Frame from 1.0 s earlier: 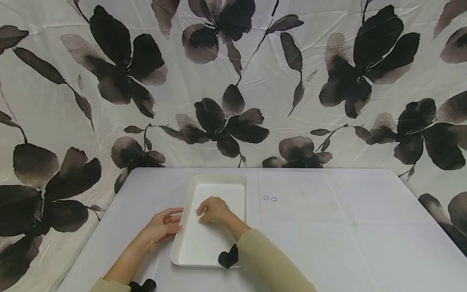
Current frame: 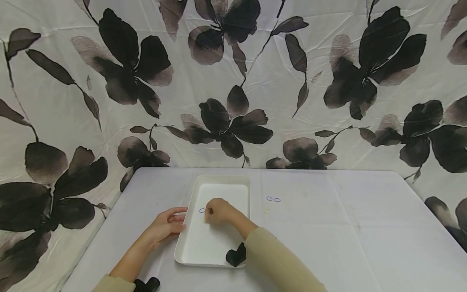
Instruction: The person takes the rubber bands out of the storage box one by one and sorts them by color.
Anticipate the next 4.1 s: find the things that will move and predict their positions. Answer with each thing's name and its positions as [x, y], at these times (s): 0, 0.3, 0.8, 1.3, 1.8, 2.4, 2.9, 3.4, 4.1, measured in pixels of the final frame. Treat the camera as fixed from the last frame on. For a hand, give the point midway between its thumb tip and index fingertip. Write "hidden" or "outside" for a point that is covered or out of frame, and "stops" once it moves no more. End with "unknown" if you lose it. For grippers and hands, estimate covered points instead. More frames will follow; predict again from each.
yellow rubber band: [207, 217] [213, 217] [215, 214] [220, 209] [229, 207] [241, 204] [254, 206] [267, 209] [274, 211]
right hand: [204, 218] [208, 215] [210, 212] [216, 208] [223, 205] [236, 203] [249, 205] [261, 207] [268, 209]

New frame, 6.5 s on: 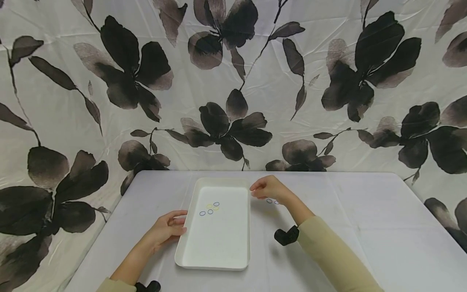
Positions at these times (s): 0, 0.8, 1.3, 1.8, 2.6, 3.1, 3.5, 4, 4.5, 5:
right hand: [245, 192] [227, 195] [219, 198] [215, 201] [211, 201] [212, 203] [212, 204] [212, 204] [215, 202] [217, 200]

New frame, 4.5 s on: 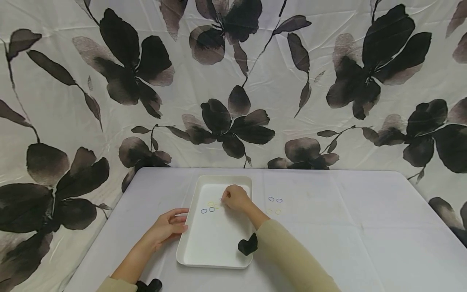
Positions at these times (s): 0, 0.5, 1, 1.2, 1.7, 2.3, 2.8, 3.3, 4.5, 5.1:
blue rubber band: [222, 200] [224, 199] [228, 202] [231, 201] [240, 199] [254, 196] [263, 196] [274, 197] [287, 200] [287, 201]
right hand: [217, 200] [218, 198] [222, 202] [225, 201] [234, 198] [247, 196] [258, 196] [267, 195] [280, 198] [279, 198]

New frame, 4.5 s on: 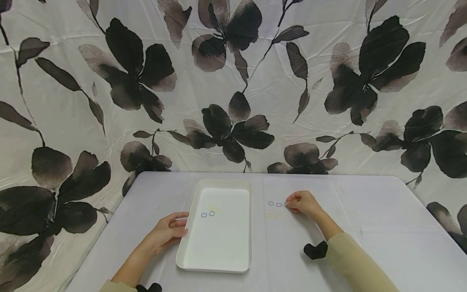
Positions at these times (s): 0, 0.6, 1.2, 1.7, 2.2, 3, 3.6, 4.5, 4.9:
right hand: [279, 202] [279, 202] [270, 188] [255, 185] [240, 188] [217, 201] [211, 208] [212, 212] [215, 210]

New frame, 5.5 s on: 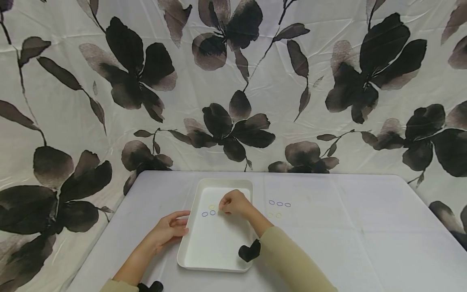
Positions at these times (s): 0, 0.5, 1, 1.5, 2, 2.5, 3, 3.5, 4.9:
yellow rubber band: [220, 210] [220, 209] [223, 208] [231, 207] [240, 204] [249, 204] [258, 203] [269, 205] [285, 214]
right hand: [215, 208] [215, 208] [219, 206] [226, 206] [235, 204] [244, 203] [253, 202] [265, 203] [279, 212]

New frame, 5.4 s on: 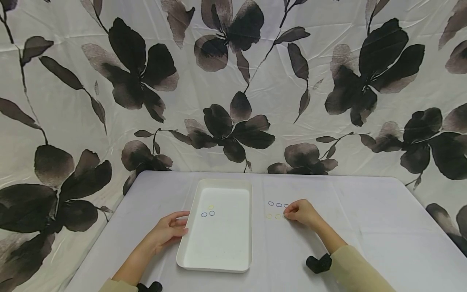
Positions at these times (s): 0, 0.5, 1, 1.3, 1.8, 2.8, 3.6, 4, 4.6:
right hand: [278, 214] [279, 208] [273, 200] [265, 197] [254, 193] [226, 199] [209, 211] [206, 213] [210, 215]

